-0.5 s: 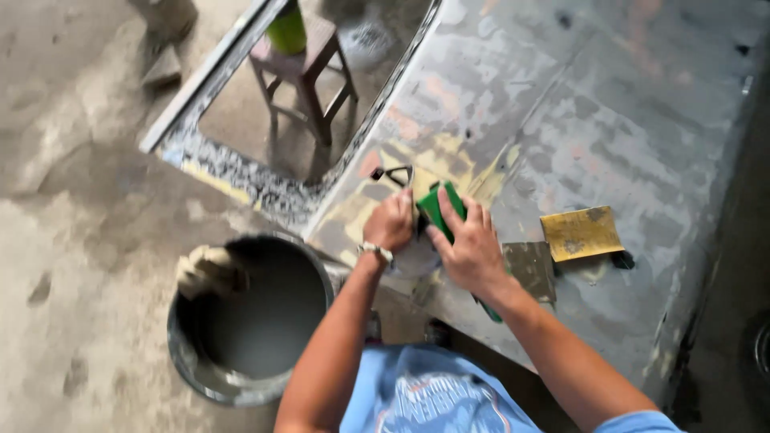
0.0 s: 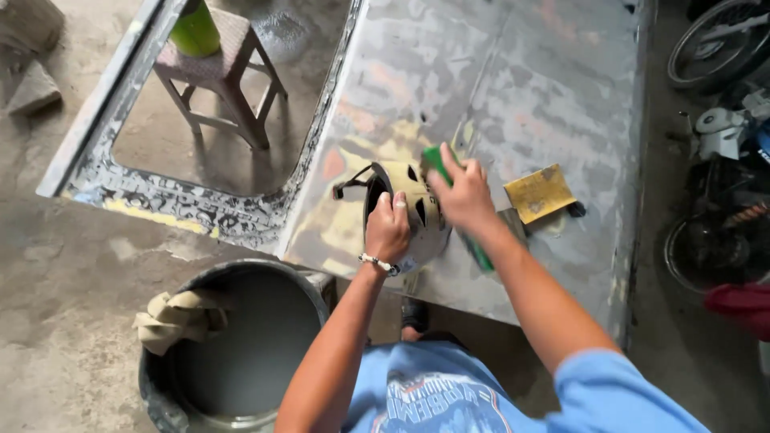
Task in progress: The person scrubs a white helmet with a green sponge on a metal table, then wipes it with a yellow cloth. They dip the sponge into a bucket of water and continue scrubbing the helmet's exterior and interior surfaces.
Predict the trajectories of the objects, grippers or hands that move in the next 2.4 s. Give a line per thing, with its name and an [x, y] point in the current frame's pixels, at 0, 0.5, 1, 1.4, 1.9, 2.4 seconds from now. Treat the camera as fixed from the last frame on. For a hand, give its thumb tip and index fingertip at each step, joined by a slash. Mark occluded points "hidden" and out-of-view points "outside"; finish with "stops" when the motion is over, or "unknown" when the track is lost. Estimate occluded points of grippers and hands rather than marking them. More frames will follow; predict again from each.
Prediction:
beige vented helmet: [407, 214] [403, 224] [358, 243] [188, 359] outside outside
green sanding block with sandpaper: [460, 210] [466, 219] [419, 247] [306, 315] [291, 316] [291, 316]
left hand: [397, 193]/[396, 205] [396, 216]/[391, 217] [357, 249]/[351, 240] [160, 382]/[170, 358] outside outside
right hand: [432, 177]/[445, 145] [440, 178]/[452, 153] [437, 173]/[409, 183] [308, 248]/[307, 259] [277, 282]/[283, 274] [260, 332]/[265, 345]

